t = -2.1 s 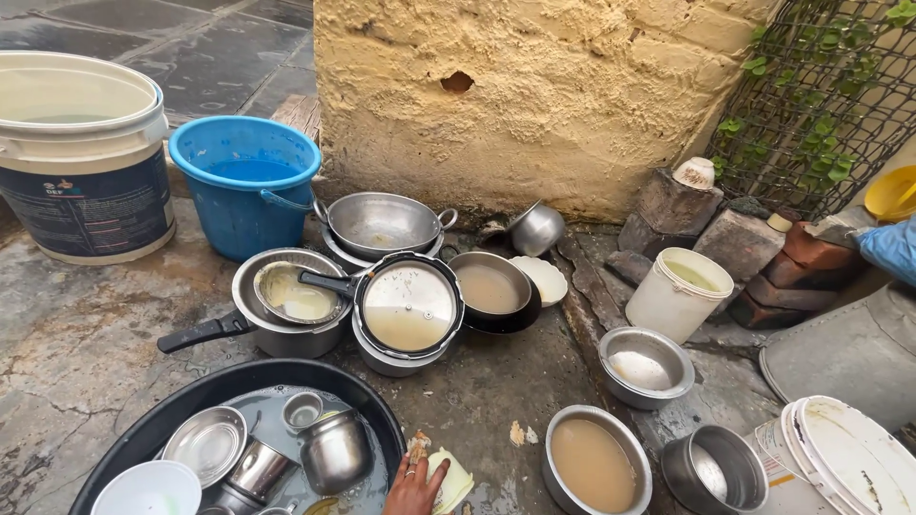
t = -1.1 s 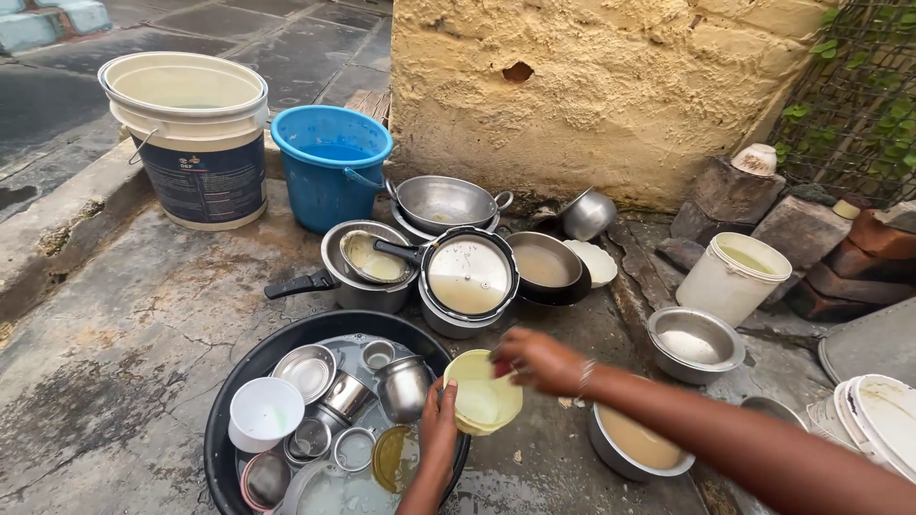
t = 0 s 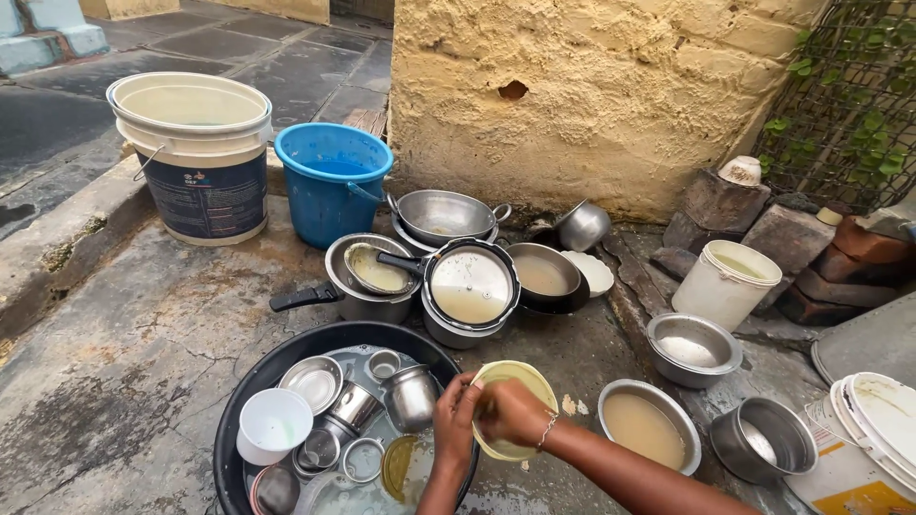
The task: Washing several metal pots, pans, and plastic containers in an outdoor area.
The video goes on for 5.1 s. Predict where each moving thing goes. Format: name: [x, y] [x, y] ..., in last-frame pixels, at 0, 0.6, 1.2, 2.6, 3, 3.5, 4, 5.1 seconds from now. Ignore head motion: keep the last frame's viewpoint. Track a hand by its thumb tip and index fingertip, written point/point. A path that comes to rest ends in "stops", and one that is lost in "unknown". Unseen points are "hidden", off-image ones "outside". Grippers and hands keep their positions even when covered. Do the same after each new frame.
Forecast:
pale yellow plastic container: [512, 408] [507, 402] [505, 381] [488, 413] [514, 408] [502, 405] [493, 388] [514, 425]
left hand: [475, 382]/[478, 373] [473, 383]/[474, 381] [482, 376]/[468, 370] [462, 401]/[462, 383] [483, 395]/[481, 376] [474, 392]/[474, 379] [481, 389]/[450, 365] [504, 407]/[490, 409]
right hand: [490, 417]/[490, 411] [479, 424]/[481, 425] [523, 429]/[528, 423] [505, 451]/[494, 447] [500, 413]/[496, 406] [491, 434]/[491, 432] [494, 430]/[501, 428] [539, 338]/[530, 362]

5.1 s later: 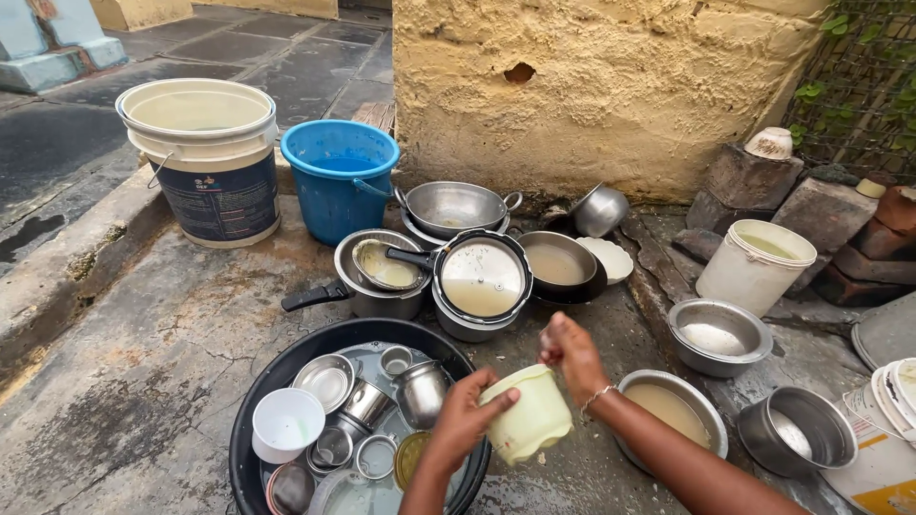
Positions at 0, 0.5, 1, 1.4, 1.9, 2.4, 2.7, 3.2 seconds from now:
pale yellow plastic container: [525, 413] [542, 411] [538, 407] [533, 407] [531, 399] [514, 388] [459, 338] [468, 369]
small red scrubber: hidden hidden hidden hidden hidden [519, 331] [494, 346] hidden
left hand: [514, 395]/[500, 397] [541, 410]/[537, 399] [521, 404]/[523, 396] [522, 406]/[518, 394] [517, 408]/[509, 385] [475, 375]/[491, 355] [421, 357]/[442, 338] [429, 352]/[450, 343]
right hand: [550, 324]/[541, 348] [532, 323]/[522, 325] [532, 329]/[518, 318] [531, 330]/[517, 320] [522, 327]/[508, 317] [520, 324]/[493, 321] [495, 342]/[489, 312] [479, 322]/[465, 311]

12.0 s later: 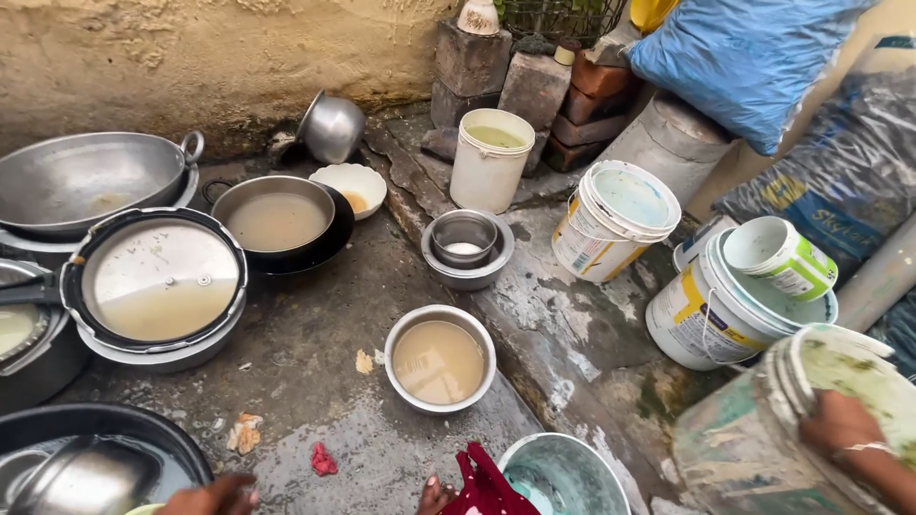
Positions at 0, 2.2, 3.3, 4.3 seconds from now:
worn paint bucket with green stains: [787, 436] [261, 343] [247, 344] [177, 316]
left hand: [253, 498]/[249, 482] [160, 450]/[198, 442] [223, 419]/[249, 395] [130, 413]/[173, 371]

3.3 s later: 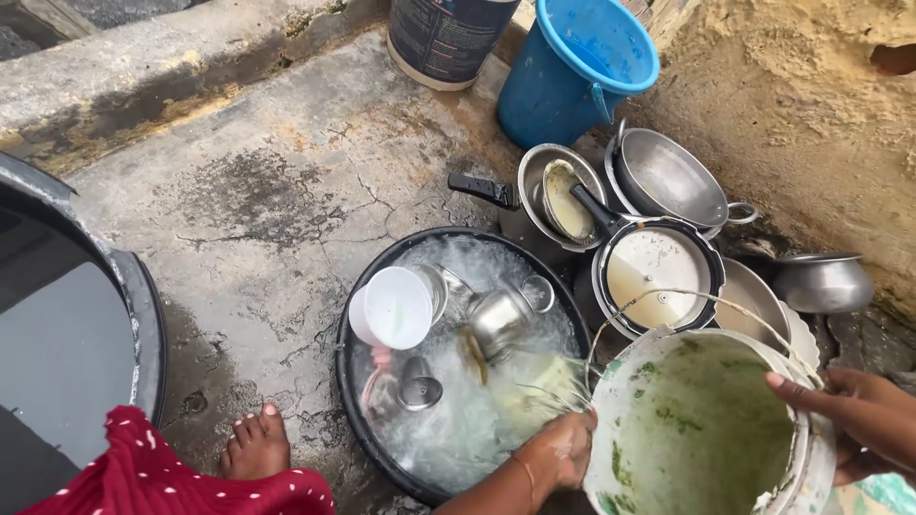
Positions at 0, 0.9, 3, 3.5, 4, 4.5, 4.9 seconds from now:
worn paint bucket with green stains: [711, 426] [778, 408] hidden hidden hidden hidden hidden
white plastic tub: [391, 308] [391, 308] [542, 341] [532, 376] [530, 372] [532, 375] [521, 371]
left hand: [601, 415]/[628, 424] [614, 372]/[651, 379] [519, 326]/[511, 307] [540, 384]/[519, 336] [507, 356]/[494, 332] [511, 348]/[497, 338] [513, 343]/[494, 332]
right hand: [773, 377]/[819, 413] [786, 339]/[852, 355] unknown

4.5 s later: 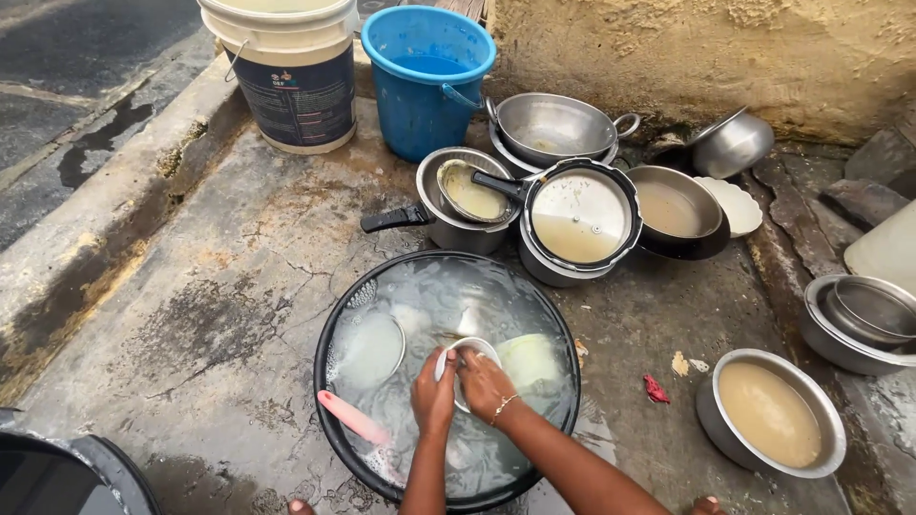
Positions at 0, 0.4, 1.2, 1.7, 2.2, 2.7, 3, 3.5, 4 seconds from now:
white plastic tub: [468, 370] [458, 371] [474, 373] [440, 360] [352, 347] hidden hidden hidden hidden
clear plastic lid: hidden hidden hidden hidden hidden [463, 417] [447, 381] [459, 407] [456, 391]
left hand: [451, 354]/[441, 351] [449, 349]/[434, 347] [441, 338]/[450, 340] [414, 330]/[430, 333] [298, 337]/[308, 332] [73, 439]/[51, 441] [425, 360]/[428, 353] [449, 373]/[459, 380] [449, 366]/[461, 365]
right hand: [462, 387]/[462, 382] [466, 425]/[459, 399] [503, 348]/[485, 367] [498, 351]/[486, 355] [478, 407]/[484, 396] [468, 417]/[465, 409] [461, 395]/[457, 386] [465, 430]/[466, 415] [462, 416]/[463, 412]

